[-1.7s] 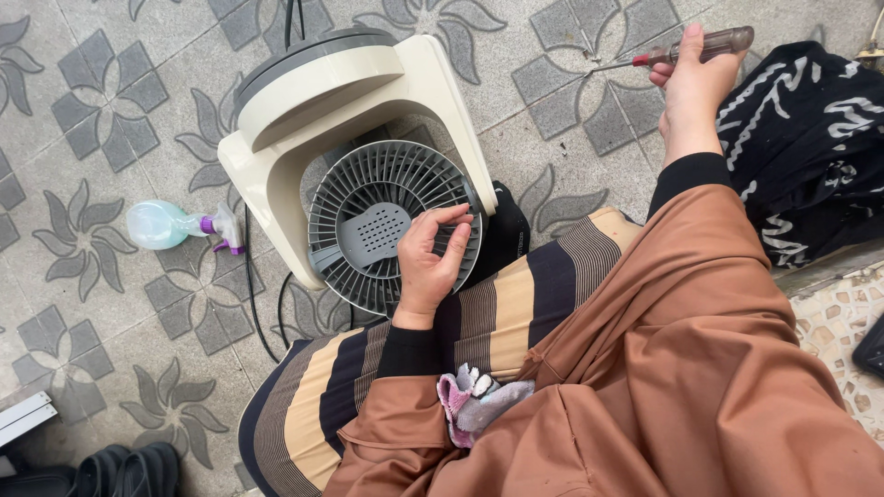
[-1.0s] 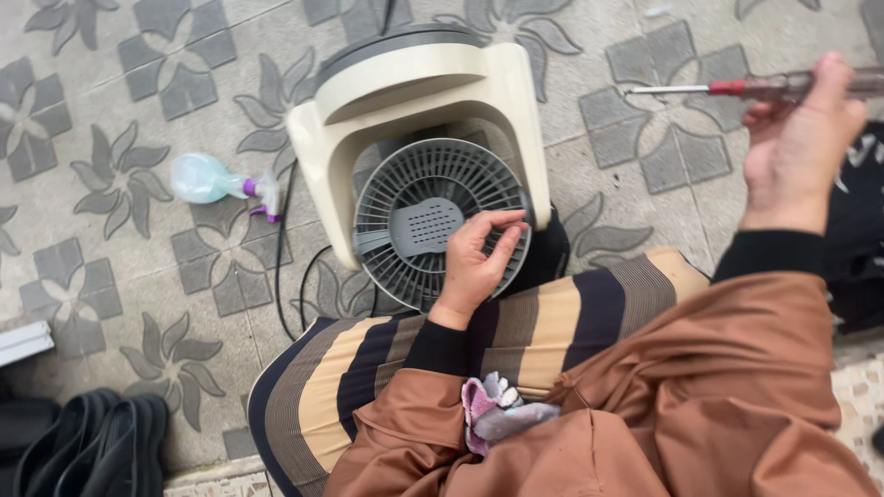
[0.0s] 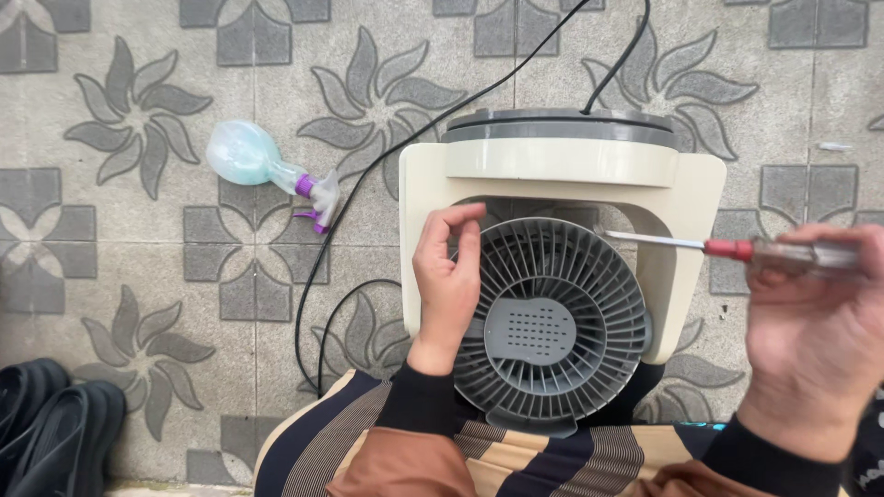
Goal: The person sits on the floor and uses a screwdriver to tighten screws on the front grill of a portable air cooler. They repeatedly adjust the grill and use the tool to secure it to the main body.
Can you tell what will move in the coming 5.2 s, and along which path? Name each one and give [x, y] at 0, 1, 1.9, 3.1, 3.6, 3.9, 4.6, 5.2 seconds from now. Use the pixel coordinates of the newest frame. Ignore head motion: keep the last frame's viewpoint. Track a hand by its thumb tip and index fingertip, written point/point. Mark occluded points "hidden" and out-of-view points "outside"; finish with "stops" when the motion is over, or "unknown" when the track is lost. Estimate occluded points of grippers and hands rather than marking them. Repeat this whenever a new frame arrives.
screwdriver with clear handle and red collar: [773, 254] [766, 269] [754, 271] [755, 278] [766, 280] [770, 283] [758, 309] [754, 255]
small metal screw: [605, 233] [611, 255] [610, 253] [615, 256] [620, 250] [618, 249] [579, 289] [474, 227]
left hand: [472, 225]/[477, 213] [492, 237]/[489, 223] unknown
right hand: [863, 265]/[829, 288] [796, 263]/[802, 259] [785, 263]/[795, 258] [741, 262]/[767, 259] [793, 275]/[804, 279] [839, 292]/[832, 289] [855, 316]/[830, 317] [693, 230]/[705, 225]

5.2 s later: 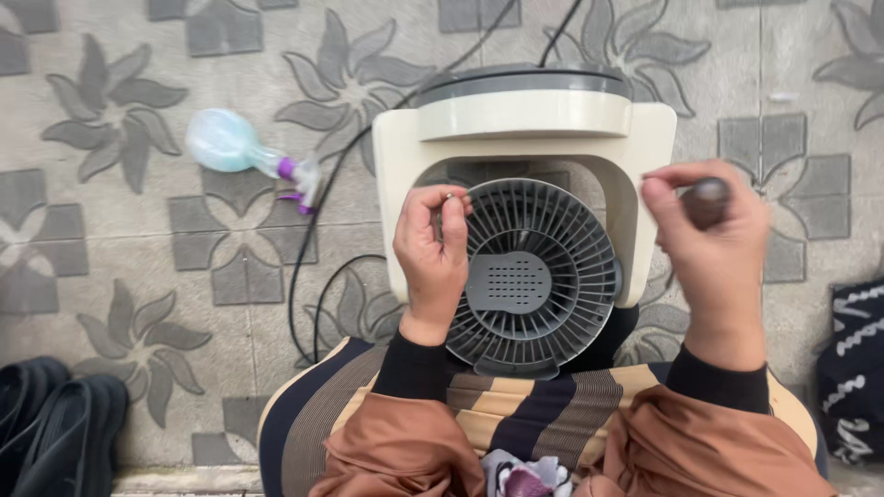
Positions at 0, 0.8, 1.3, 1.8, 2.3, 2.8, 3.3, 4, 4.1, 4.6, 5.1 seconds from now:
screwdriver with clear handle and red collar: [704, 202] [615, 161] [690, 259] [579, 253] [586, 244] [628, 226] [633, 224] [589, 181] [589, 183] [539, 217] [538, 292]
cream portable air cooler with gray grill: [522, 214] [526, 215] [546, 192] [547, 197] [556, 201] [553, 196] [557, 193] [560, 182] [560, 182] [545, 186] [525, 189]
left hand: [454, 202]/[459, 197] [460, 327]/[474, 316] [388, 290]/[396, 285] [412, 264]/[418, 267] [406, 268]/[419, 266] [414, 268]/[426, 269] [420, 265]/[433, 261] [437, 263]/[447, 261] [437, 262]/[447, 262] [430, 257]/[442, 254] [412, 256]/[428, 253]
right hand: [651, 185]/[661, 180] [509, 148]/[521, 64] [729, 225]/[723, 208] [553, 271]/[573, 203] [571, 248]/[586, 201] [605, 232]/[638, 188] [607, 233]/[638, 192] [576, 214]/[584, 152] [579, 215]/[583, 152] [549, 221]/[556, 181] [541, 269]/[557, 268]

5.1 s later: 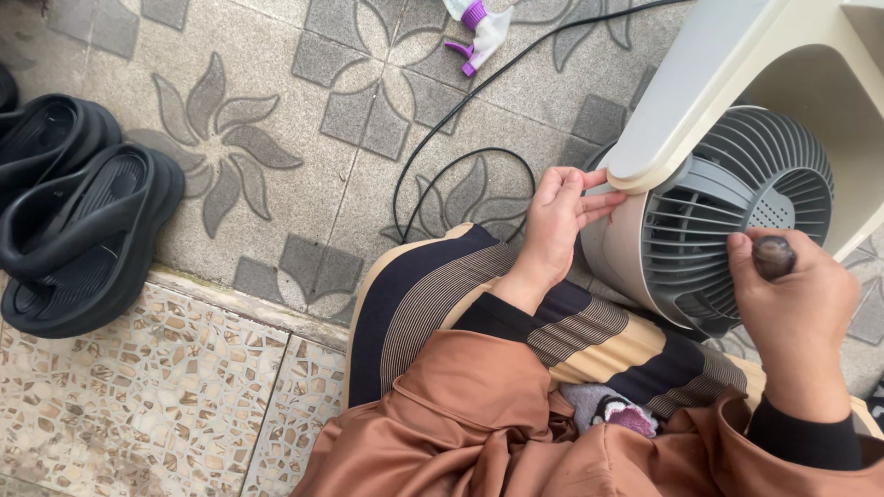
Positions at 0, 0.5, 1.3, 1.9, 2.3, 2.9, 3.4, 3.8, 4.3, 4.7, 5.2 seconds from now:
screwdriver with clear handle and red collar: [772, 257] [726, 268] [826, 232] [821, 233] [825, 240] outside [809, 282] [815, 261] stops
cream portable air cooler with gray grill: [739, 152] [733, 153] [745, 162] [745, 164] [745, 159] [768, 169] [768, 169] [768, 169] [732, 150] [735, 174] [762, 167]
left hand: [572, 172]/[588, 176] [567, 174]/[580, 181] [567, 194]/[570, 199] [574, 194]/[576, 202] [565, 191]/[571, 197] [553, 182]/[551, 183] [549, 164]/[550, 165] [518, 154]/[515, 153] [507, 142]/[509, 143] [552, 117]/[562, 123] [600, 104]/[605, 111]
right hand: [737, 239]/[748, 245] [705, 267]/[719, 252] [762, 216]/[809, 183] [758, 224]/[789, 186] [757, 218]/[798, 188] [883, 230]/outside [788, 236]/[832, 243] [882, 229]/outside outside [773, 168]/[784, 148] [791, 196]/[805, 166]

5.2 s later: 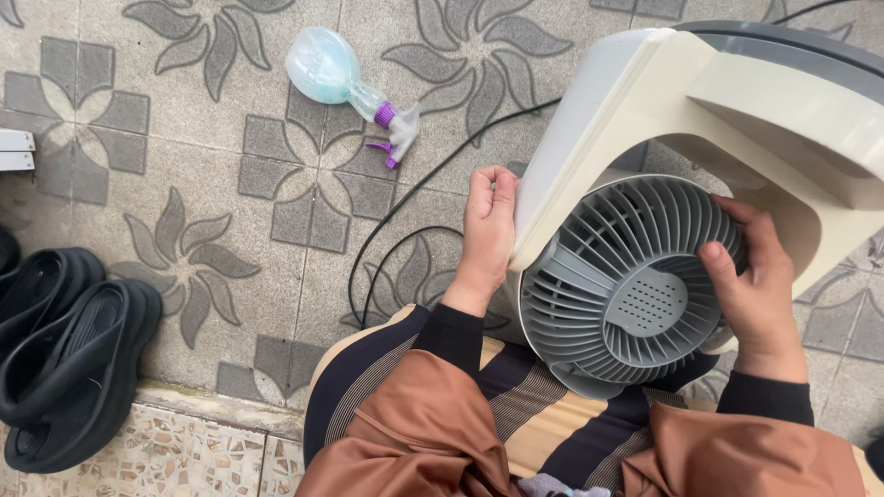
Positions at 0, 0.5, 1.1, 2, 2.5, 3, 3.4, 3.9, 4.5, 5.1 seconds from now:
screwdriver with clear handle and red collar: [760, 290] [760, 290] [760, 290] [760, 290] [760, 290] [760, 290] [760, 290] [760, 290] [760, 290] [736, 284]
cream portable air cooler with gray grill: [677, 214] [682, 218] [689, 225] [671, 227] [689, 213] [701, 176] [678, 225] [675, 209] stops
left hand: [505, 179]/[515, 182] [514, 187]/[520, 189] [526, 179]/[532, 185] [513, 172]/[514, 175] [515, 179]/[516, 179] [507, 204]/[519, 206] [499, 317]/[502, 308] [494, 402]/[499, 386] [502, 308]/[504, 295] [527, 283]/[523, 279]
right hand: [701, 246]/[721, 207] [698, 240]/[723, 207] [690, 231]/[721, 219] [574, 328]/[661, 263] [601, 301]/[646, 261] [565, 354]/[677, 318] [565, 384]/[660, 346] [562, 486]/[572, 461] [630, 445]/[639, 415] [742, 277]/[769, 280]

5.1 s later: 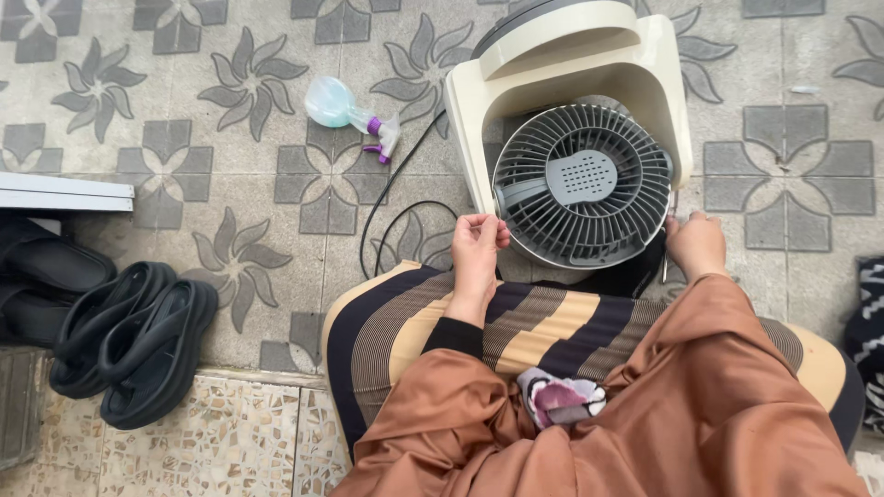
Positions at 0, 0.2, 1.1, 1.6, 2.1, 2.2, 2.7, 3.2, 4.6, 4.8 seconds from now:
screwdriver with clear handle and red collar: [670, 225] [670, 237] [621, 173] [616, 177] [607, 179] [615, 180] [564, 196] [540, 196] [506, 225] [489, 225]
cream portable air cooler with gray grill: [573, 135] [573, 135] [573, 135] [573, 135] [573, 135] [573, 135] [575, 137] [571, 133] [542, 152] [542, 152]
left hand: [494, 216]/[492, 217] [497, 214]/[495, 215] [512, 214]/[520, 212] [515, 215]/[521, 213] [513, 215]/[523, 215] [515, 217]/[524, 216] [533, 247]/[474, 221] [566, 237]/[506, 229] [534, 238]/[518, 205] [525, 231]/[508, 206]
right hand: [668, 216]/[693, 217] [666, 216]/[688, 218] [617, 175]/[635, 176] [612, 180]/[629, 181] [603, 188]/[624, 186] [613, 182]/[630, 183] [558, 208]/[579, 195] [532, 214]/[550, 201] [507, 219]/[523, 216] [528, 236]/[534, 194]

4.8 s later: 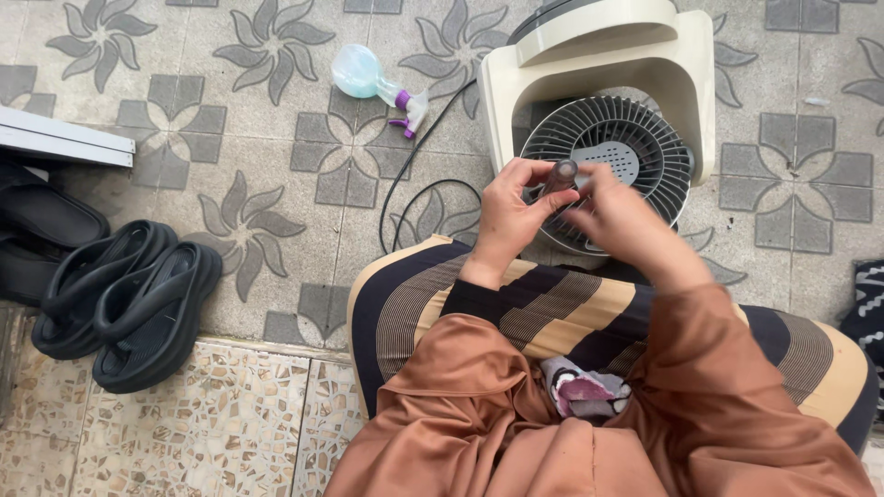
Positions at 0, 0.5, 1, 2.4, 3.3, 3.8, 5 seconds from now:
screwdriver with clear handle and red collar: [559, 178] [575, 172] [551, 179] [588, 172] [593, 184] [602, 192] [599, 204]
left hand: [577, 195]/[562, 170] [577, 201]/[568, 163] [570, 194]/[563, 168] [533, 153]/[524, 121] [531, 216]/[555, 139] [543, 219]/[556, 150] [543, 221]/[553, 149]
right hand: [568, 207]/[578, 165] [549, 183]/[580, 167] [573, 190]/[552, 165] [580, 182]/[591, 154] [583, 195]/[599, 168] [574, 181]/[601, 189] [574, 206]/[605, 200]

